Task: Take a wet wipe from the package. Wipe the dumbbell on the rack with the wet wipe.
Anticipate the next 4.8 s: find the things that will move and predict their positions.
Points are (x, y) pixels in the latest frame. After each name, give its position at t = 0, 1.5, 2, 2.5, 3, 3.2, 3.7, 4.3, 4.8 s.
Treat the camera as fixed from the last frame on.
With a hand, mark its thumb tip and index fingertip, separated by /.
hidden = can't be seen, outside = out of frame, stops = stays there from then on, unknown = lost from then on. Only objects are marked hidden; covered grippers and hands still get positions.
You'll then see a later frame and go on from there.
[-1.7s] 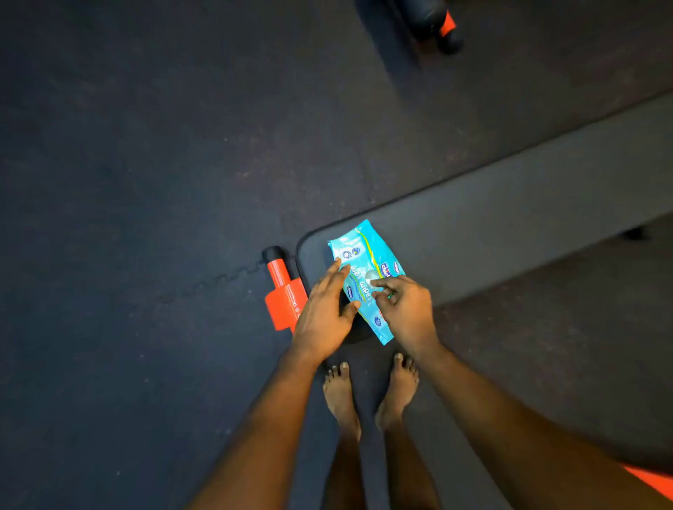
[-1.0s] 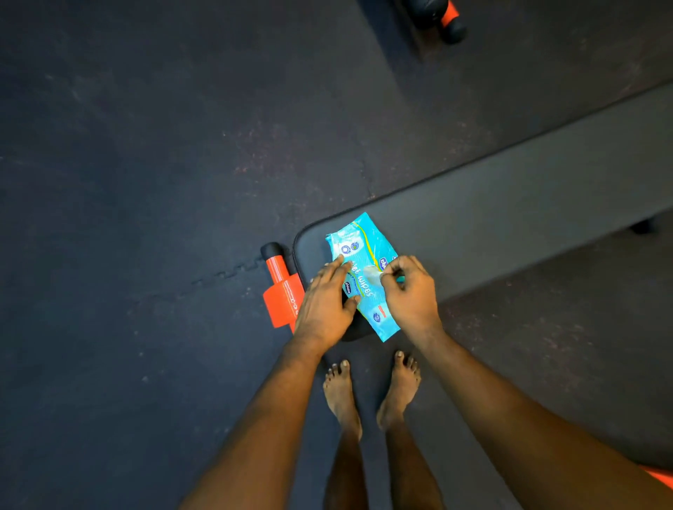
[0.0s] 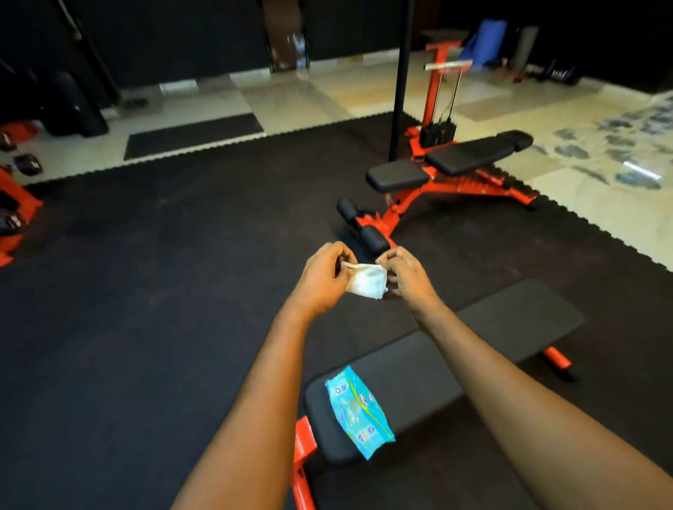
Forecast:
white wet wipe: (366, 281) (253, 185) (123, 289) outside hidden hidden hidden hidden hidden
left hand: (340, 276)/(351, 269) (195, 178)/(209, 183) outside/(10, 323) unknown
right hand: (381, 263)/(380, 266) (268, 167)/(267, 181) (104, 255)/(152, 277) outside unknown

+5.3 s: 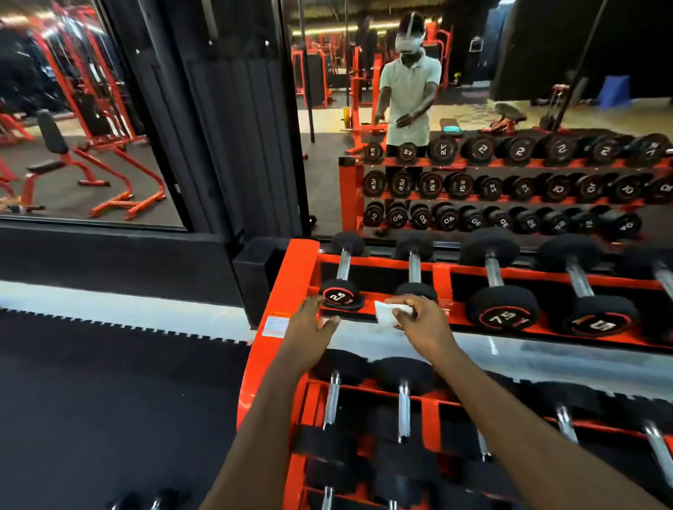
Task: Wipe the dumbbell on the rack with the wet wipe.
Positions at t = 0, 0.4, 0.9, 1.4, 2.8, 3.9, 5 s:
white wet wipe: (390, 313) (359, 268) (335, 271) (338, 266) (353, 274) (352, 266) (356, 256)
left hand: (336, 320)/(325, 300) (345, 286)/(327, 277) (358, 285)/(328, 284) (362, 285)/(337, 294) (359, 282)/(329, 283) stops
right hand: (397, 314)/(386, 305) (364, 272)/(355, 264) (349, 276)/(332, 282) (351, 267)/(333, 272) (354, 274)/(348, 273) (354, 268)/(350, 265) (363, 249)/(358, 248)

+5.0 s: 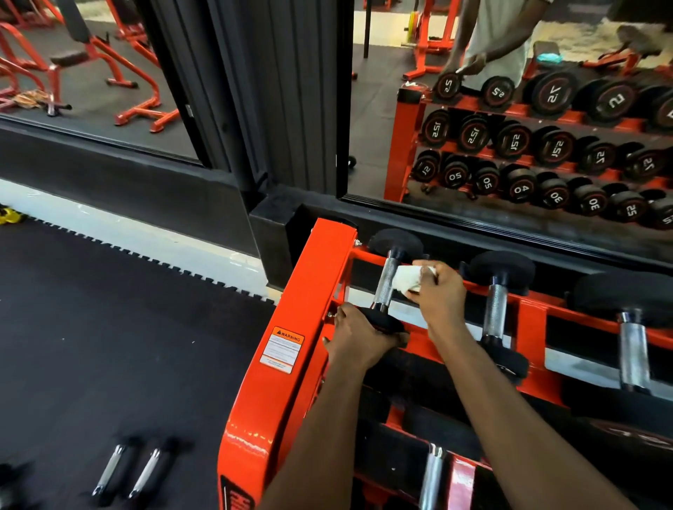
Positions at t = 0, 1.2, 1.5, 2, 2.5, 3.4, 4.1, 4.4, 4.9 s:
white wet wipe: (410, 279) (375, 286) (375, 281) (377, 272) (386, 250) (400, 272) (391, 273) (393, 269) (397, 286)
left hand: (415, 335)/(359, 315) (414, 335)/(361, 315) (414, 335)/(362, 314) (415, 334)/(363, 312) (412, 332)/(362, 314) (399, 330)/(357, 315) (414, 332)/(360, 313) stops
right hand: (424, 271)/(416, 268) (400, 307)/(372, 298) (387, 291)/(371, 296) (390, 282)/(372, 284) (397, 271)/(379, 260) (401, 279)/(399, 271) (391, 284)/(381, 276) (395, 280)/(381, 272) (396, 299)/(384, 294)

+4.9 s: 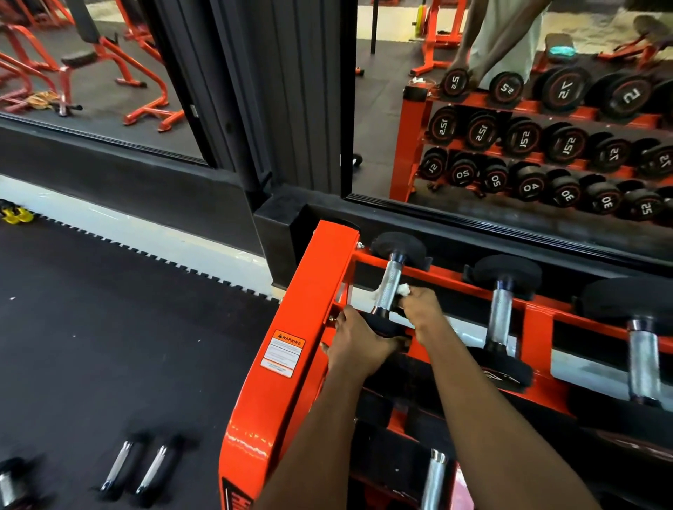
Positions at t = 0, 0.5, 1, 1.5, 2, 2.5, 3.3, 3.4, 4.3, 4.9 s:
white wet wipe: (401, 290) (432, 315) (554, 331) (502, 318) (492, 337) (505, 301) (514, 285) (517, 288) (516, 301) (515, 311)
left hand: (416, 339)/(360, 317) (414, 341)/(342, 305) (558, 380)/(469, 341) (558, 380)/(481, 355) (559, 383)/(485, 355) (560, 384)/(483, 355) (559, 386)/(482, 353) (558, 387)/(480, 354) (554, 384)/(480, 349) (550, 385)/(480, 349)
right hand: (399, 303)/(387, 299) (444, 326)/(431, 311) (555, 327)/(553, 331) (521, 319)/(495, 320) (516, 343)/(488, 350) (526, 300)/(494, 292) (527, 310)/(507, 288) (533, 312)/(510, 289) (513, 302)/(509, 293) (511, 313)/(499, 309)

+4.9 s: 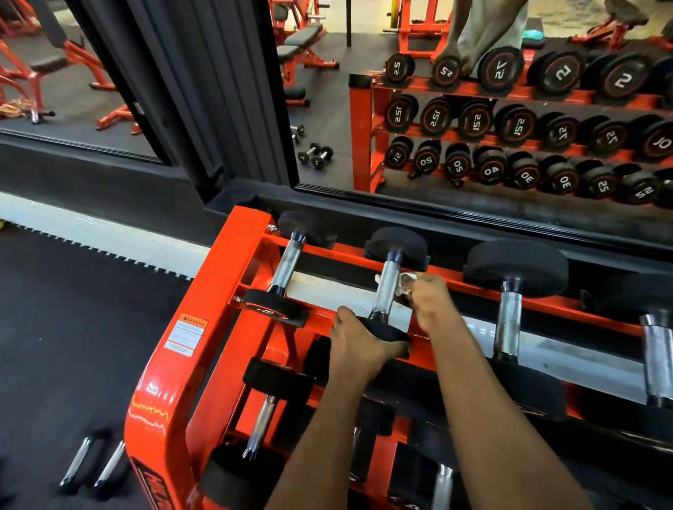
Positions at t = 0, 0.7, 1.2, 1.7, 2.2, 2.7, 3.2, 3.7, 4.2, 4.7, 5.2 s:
white wet wipe: (403, 282) (375, 258) hidden hidden hidden (389, 309) (397, 305) (380, 286) (399, 304) (397, 284) (383, 273)
right hand: (398, 284)/(389, 281) (394, 275)/(371, 264) (394, 272)/(388, 283) (383, 295)/(367, 297) (386, 298)/(367, 306) (412, 299)/(379, 306) (399, 308)/(393, 308) (397, 298)/(381, 293) (394, 312)/(382, 314) (398, 286)/(394, 277) (389, 290)/(375, 271)

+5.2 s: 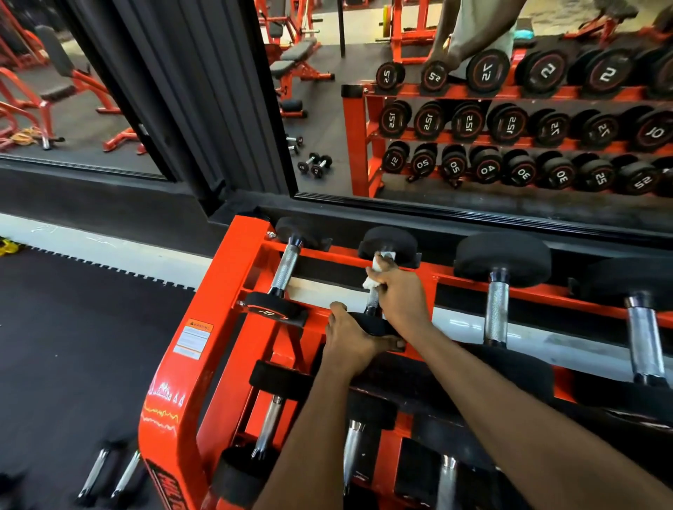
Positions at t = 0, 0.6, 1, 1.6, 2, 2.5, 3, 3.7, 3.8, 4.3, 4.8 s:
white wet wipe: (376, 270) (392, 295) (498, 316) (556, 334) (513, 331) (517, 329) (517, 330) (505, 332) (504, 333) (495, 334) (503, 300)
left hand: (409, 345)/(353, 311) (406, 344)/(340, 306) (444, 331)/(407, 306) (573, 390)/(453, 336) (571, 390)/(464, 335) (569, 390)/(462, 333) (574, 391)/(453, 328) (570, 388)/(448, 323) (577, 390)/(452, 325) (570, 391)/(452, 329) (571, 389)/(454, 326)
right hand: (382, 286)/(368, 268) (395, 290)/(398, 302) (500, 311)/(508, 310) (563, 335)/(567, 326) (513, 337)/(508, 342) (523, 337)/(519, 338) (517, 337)/(522, 347) (499, 334)/(474, 335) (503, 334)/(482, 341) (537, 344)/(505, 353) (534, 303)/(493, 295)

